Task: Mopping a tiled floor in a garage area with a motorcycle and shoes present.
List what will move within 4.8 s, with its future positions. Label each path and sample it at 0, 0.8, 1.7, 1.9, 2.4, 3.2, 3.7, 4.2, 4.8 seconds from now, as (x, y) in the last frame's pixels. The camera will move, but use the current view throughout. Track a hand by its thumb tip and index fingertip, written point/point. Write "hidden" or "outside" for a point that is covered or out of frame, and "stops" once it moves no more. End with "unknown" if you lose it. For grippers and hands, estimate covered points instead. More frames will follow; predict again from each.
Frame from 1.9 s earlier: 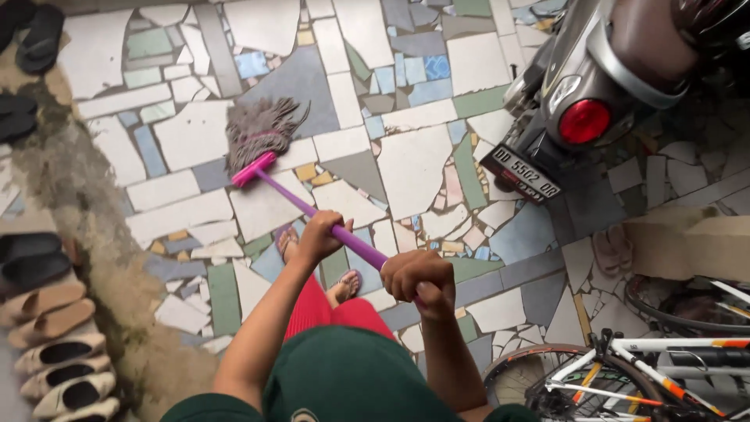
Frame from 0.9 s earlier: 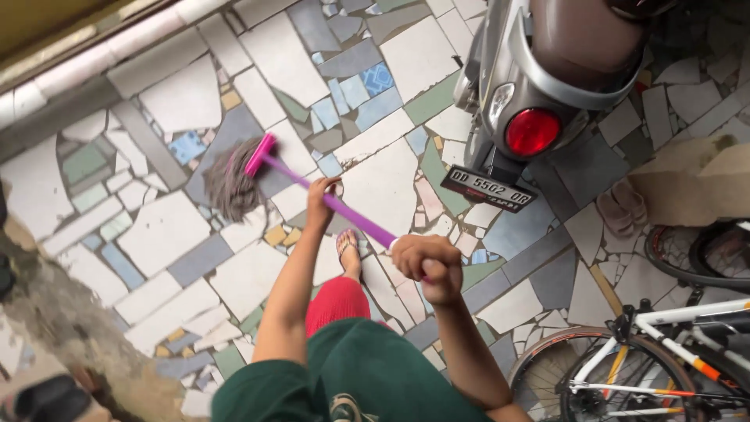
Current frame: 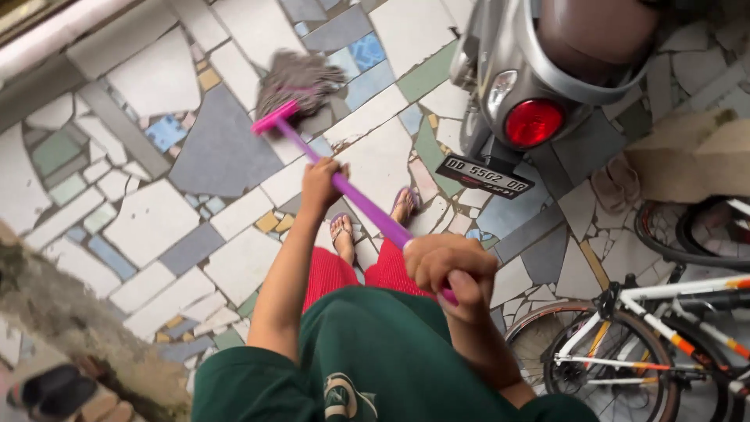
purple-handled string mop: (315, 158) (328, 100) (404, 89) (383, 158) (359, 220) (486, 67) (431, 219) (321, 354) (471, 311)
left hand: (347, 169)/(341, 175) (346, 117)/(342, 118) (423, 115)/(420, 114) (393, 168)/(388, 175) (361, 222)/(355, 238) (493, 107)/(476, 109) (433, 214)/(425, 219) (332, 321)/(322, 327) (480, 286)/(472, 283)
right hand: (443, 278)/(437, 294) (485, 125)/(468, 147) (594, 150)/(560, 175) (606, 224)/(560, 246) (526, 250)/(529, 255) (629, 156)/(593, 168) (676, 358)/(625, 359) (456, 409)/(465, 420) outside

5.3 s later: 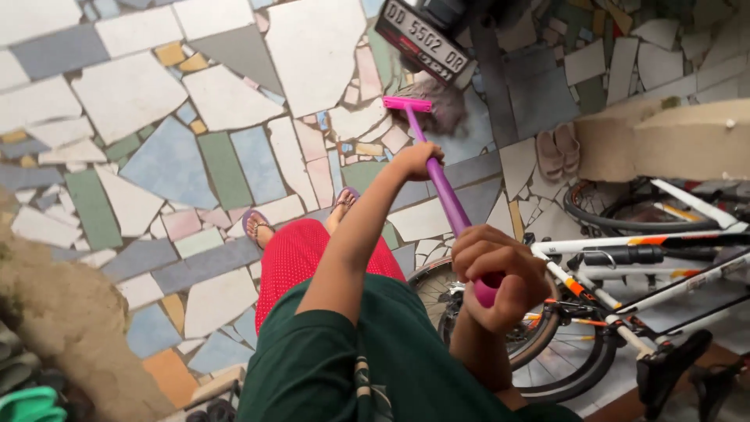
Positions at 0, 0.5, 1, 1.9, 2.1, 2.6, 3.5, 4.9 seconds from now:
purple-handled string mop: (421, 141) (178, 205) (13, 281) (245, 197) (182, 213) (39, 355) outside (48, 301)
left hand: (444, 171)/(439, 170) (275, 192)/(269, 186) (135, 231)/(116, 237) (336, 191)/(336, 186) (292, 190)/(287, 182) (161, 273)/(160, 280) outside (166, 240)/(173, 250)
right hand: (508, 279)/(470, 287) outside/(233, 415) (72, 351)/(110, 360) (281, 372)/(278, 372) outside/(207, 409) outside outside outside/(55, 333)

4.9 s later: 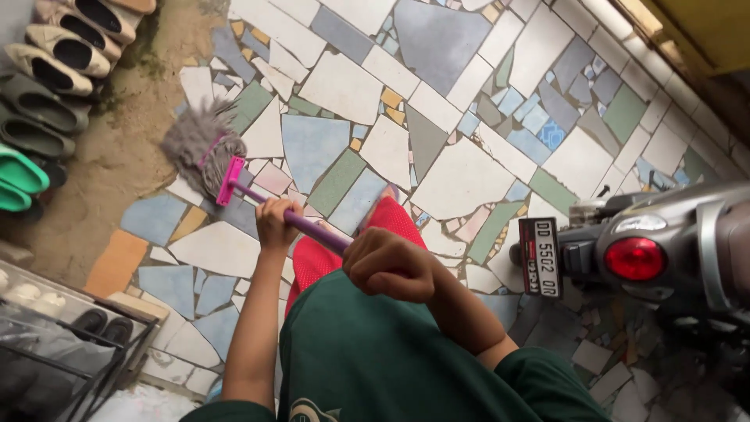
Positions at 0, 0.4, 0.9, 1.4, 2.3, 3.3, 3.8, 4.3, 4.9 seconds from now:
purple-handled string mop: (260, 199) (365, 163) (544, 130) (544, 168) (358, 275) (578, 392) (419, 388) (378, 386) outside
left hand: (297, 205)/(294, 215) (363, 176)/(359, 182) (519, 172)/(512, 166) (518, 201)/(513, 202) (350, 261)/(340, 268) (534, 377)/(528, 370) (395, 351)/(393, 352) (353, 350)/(350, 355) (554, 413)/(543, 414)
right hand: (366, 281)/(385, 298) (520, 246)/(509, 272) (689, 236)/(647, 253) (682, 292)/(647, 298) (483, 384)/(476, 401) outside outside outside outside

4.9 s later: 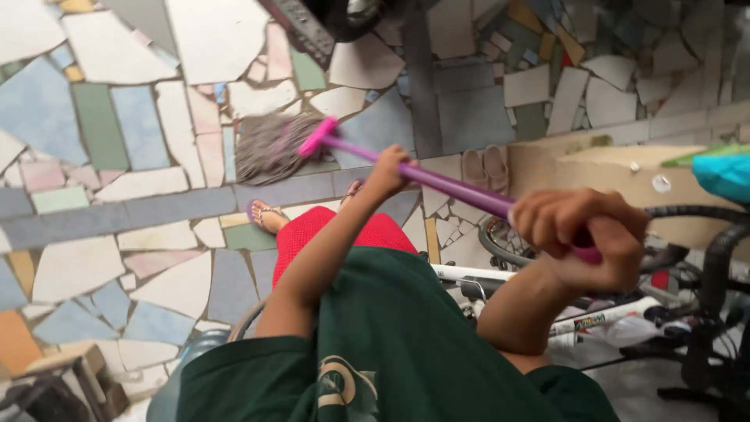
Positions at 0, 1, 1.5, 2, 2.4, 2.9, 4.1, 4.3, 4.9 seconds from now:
purple-handled string mop: (376, 158) (264, 251) (310, 234) (563, 96) (625, 57) (575, 57) outside outside outside
left hand: (417, 163)/(410, 173) (305, 232)/(302, 242) (328, 229)/(325, 225) (535, 130)/(547, 121) (581, 107)/(578, 103) (517, 105)/(505, 112) outside outside (564, 23)/(556, 32)
right hand: (596, 224)/(565, 248) (389, 323)/(382, 341) (453, 240)/(442, 258) outside outside outside outside outside outside

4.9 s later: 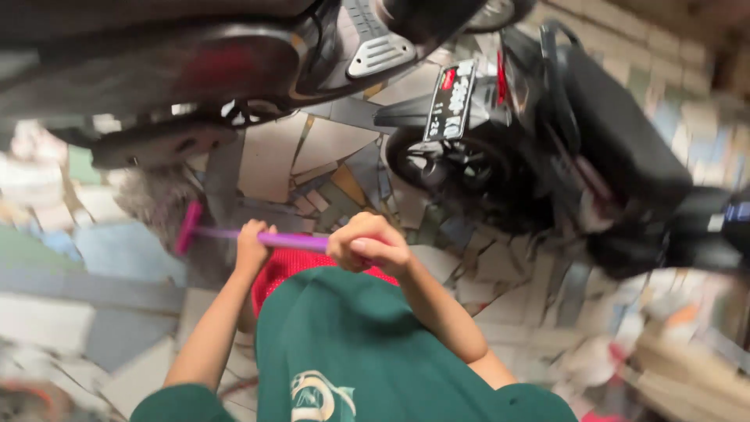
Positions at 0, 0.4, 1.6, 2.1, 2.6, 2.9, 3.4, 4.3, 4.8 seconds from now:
purple-handled string mop: (238, 236) (370, 176) (378, 321) (514, 330) (584, 321) (586, 359) (482, 373) outside outside
left hand: (277, 229)/(270, 233) (401, 177)/(398, 172) (367, 280)/(372, 289) (481, 284)/(486, 294) (559, 294)/(557, 289) (552, 325)/(556, 324) (439, 337)/(436, 343) (637, 414)/(624, 408) outside/(599, 421)
right hand: (353, 245)/(365, 271) (549, 257)/(527, 275) (566, 387)/(560, 387) (747, 373)/(737, 382) outside outside outside outside outside

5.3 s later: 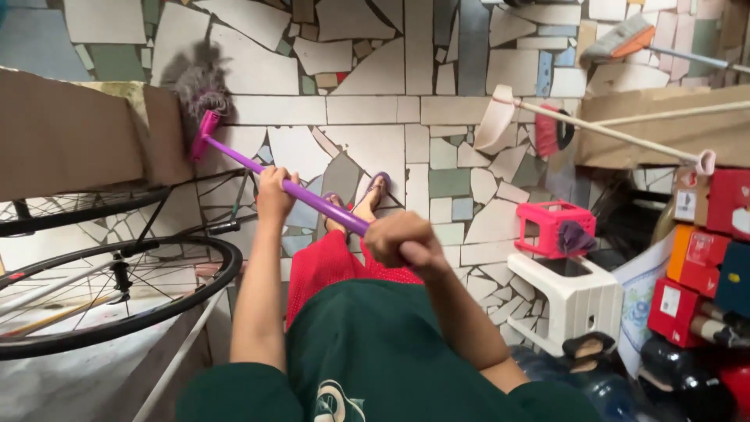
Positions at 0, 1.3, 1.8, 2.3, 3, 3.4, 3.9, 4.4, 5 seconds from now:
purple-handled string mop: (259, 170) (516, 326) (412, 374) (469, 358) (552, 285) (544, 188) (639, 87) outside outside
left hand: (300, 177)/(292, 184) (506, 312)/(501, 312) (413, 325)/(410, 326) (456, 318)/(447, 317) (508, 258)/(509, 256) (489, 174)/(486, 177) (579, 114)/(574, 114) (664, 113)/(658, 114) outside/(738, 80)
right hand: (407, 250)/(405, 270) outside outside outside outside outside/(727, 299) outside outside outside

